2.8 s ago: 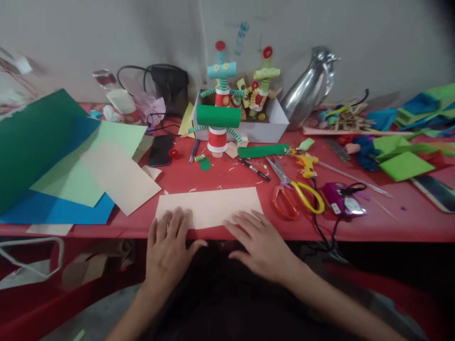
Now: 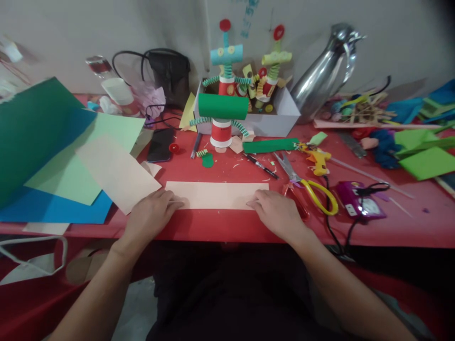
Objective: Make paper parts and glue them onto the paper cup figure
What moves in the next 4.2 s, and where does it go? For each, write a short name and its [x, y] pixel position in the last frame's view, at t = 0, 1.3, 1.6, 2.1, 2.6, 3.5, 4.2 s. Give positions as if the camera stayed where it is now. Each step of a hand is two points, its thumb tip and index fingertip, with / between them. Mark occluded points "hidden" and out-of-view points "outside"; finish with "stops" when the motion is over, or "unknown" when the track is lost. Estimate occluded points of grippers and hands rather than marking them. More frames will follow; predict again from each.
peach paper sheet: [215, 196] [223, 191] [217, 195] [190, 231] [207, 201] [208, 201] [207, 197]
left hand: [178, 201]/[174, 204] [195, 233]/[195, 224] [228, 218]/[222, 201] [176, 238]/[197, 221] [200, 219]/[211, 204] [202, 214]/[206, 207] [206, 208]/[204, 210]
right hand: [252, 202]/[257, 203] [261, 222]/[255, 216] [242, 241]/[237, 236] [250, 226]/[224, 212] [243, 228]/[234, 215] [250, 212]/[244, 210] [250, 212]/[249, 208]

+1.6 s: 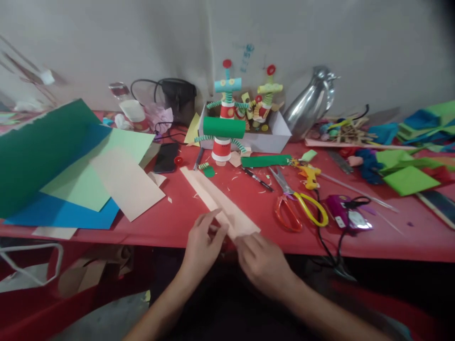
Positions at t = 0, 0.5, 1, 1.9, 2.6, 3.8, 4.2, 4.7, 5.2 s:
peach paper sheet: [218, 204] [192, 237] [208, 209] [209, 210] [208, 205] [215, 204] [209, 206] [198, 208] [208, 208]
left hand: [227, 225]/[222, 210] [179, 242]/[198, 227] [201, 225]/[212, 213] [203, 222]/[207, 215] [207, 216]/[205, 218] [210, 203]/[198, 207] [200, 208]/[193, 211] [161, 211]/[156, 203] [206, 222]/[209, 206]
right hand: [240, 248]/[235, 243] [247, 233]/[223, 219] [240, 235]/[233, 223] [247, 221]/[242, 220] [248, 221]/[247, 217] [245, 205]/[243, 198] [252, 215]/[228, 206] stops

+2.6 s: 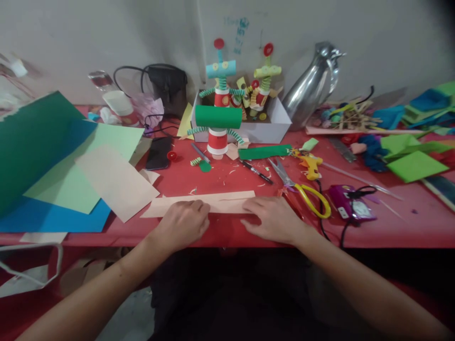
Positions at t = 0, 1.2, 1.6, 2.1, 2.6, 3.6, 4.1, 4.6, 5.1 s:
peach paper sheet: [205, 203] [212, 201] [206, 203] [194, 206] [204, 205] [211, 197] stops
left hand: [203, 214]/[202, 216] [206, 200]/[194, 204] [196, 206]/[190, 209] [155, 211]/[149, 203] [203, 220]/[205, 203] [204, 194]/[199, 202] [205, 195]/[200, 201] [205, 195]/[195, 202] [204, 194]/[201, 195]
right hand: [247, 217]/[246, 213] [244, 200]/[241, 192] [251, 210]/[225, 202] [252, 210]/[224, 206] [249, 211]/[227, 205] [236, 191]/[240, 196] [237, 192]/[242, 198] [238, 193]/[240, 193] [238, 194]/[241, 193]

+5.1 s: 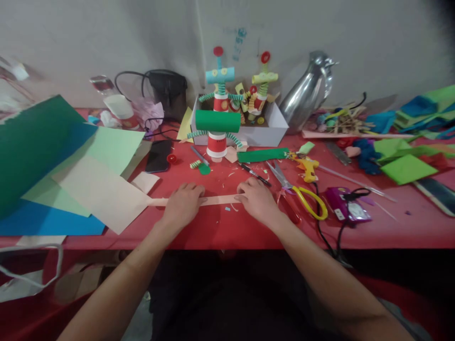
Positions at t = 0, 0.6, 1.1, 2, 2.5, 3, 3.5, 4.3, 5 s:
peach paper sheet: [210, 200] [211, 204] [211, 202] [207, 188] [208, 191] [215, 194] [199, 216] [202, 215] [199, 206]
left hand: [204, 196]/[201, 197] [198, 198]/[201, 202] [189, 200]/[182, 209] [164, 189]/[167, 191] [165, 191]/[174, 186] [214, 202]/[226, 196] [219, 209]/[221, 209] [220, 206]/[231, 196] [216, 198]/[220, 186]
right hand: [237, 196]/[240, 196] [234, 201]/[234, 207] [255, 188]/[252, 197] [255, 184]/[249, 186] [264, 199]/[248, 198] [254, 195]/[243, 193] [237, 198]/[234, 198] [250, 204]/[247, 203] [234, 209]/[233, 193]

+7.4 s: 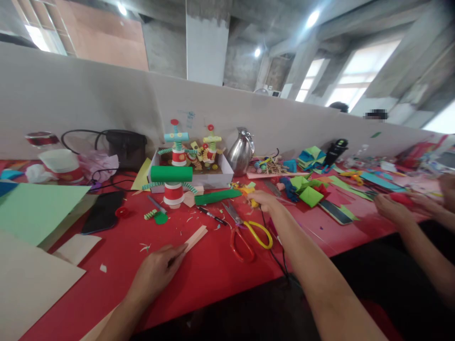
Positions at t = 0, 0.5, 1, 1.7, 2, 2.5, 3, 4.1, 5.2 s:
peach paper sheet: [159, 270] [156, 272] [159, 276] [158, 277] [158, 276] [157, 276] [158, 278] [156, 279] [149, 282]
yellow hot glue gun: [250, 193] [286, 167] [229, 240] [223, 238] [223, 236] [229, 230] [239, 207] [238, 211] [188, 289]
left hand: [183, 253]/[188, 246] [185, 253]/[188, 245] [185, 253]/[190, 244] [187, 255]/[192, 246] [186, 255]/[192, 246] [186, 255]/[191, 244] [185, 257]/[193, 248] [166, 275]/[181, 260] [109, 326]/[121, 304]
right hand: [245, 199]/[247, 196] [282, 168]/[282, 167] [227, 251]/[225, 250] [221, 246]/[225, 250] [220, 247]/[222, 249] [225, 239]/[228, 247] [241, 208]/[243, 213] [246, 214]/[251, 209] [195, 298]/[197, 283]

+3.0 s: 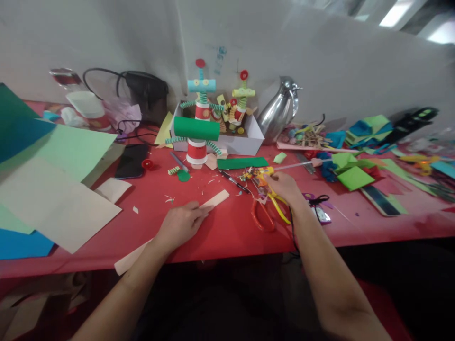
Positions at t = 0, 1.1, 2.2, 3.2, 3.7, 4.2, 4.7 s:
peach paper sheet: [178, 225] [177, 225] [171, 227] [166, 230] [167, 228] [171, 225] [175, 222]
yellow hot glue gun: [264, 174] [263, 178] [212, 240] [162, 258] [205, 223] [225, 209] [271, 173]
left hand: [204, 213]/[211, 206] [186, 225]/[199, 215] [140, 253]/[149, 239] [124, 262]/[132, 250] [123, 261]/[131, 250] [124, 262]/[130, 248] [140, 260]/[146, 244]
right hand: [265, 176]/[266, 181] [269, 183]/[275, 179] [214, 249]/[215, 237] [174, 262]/[180, 245] [211, 229]/[220, 218] [229, 217]/[236, 209] [273, 174]/[278, 176]

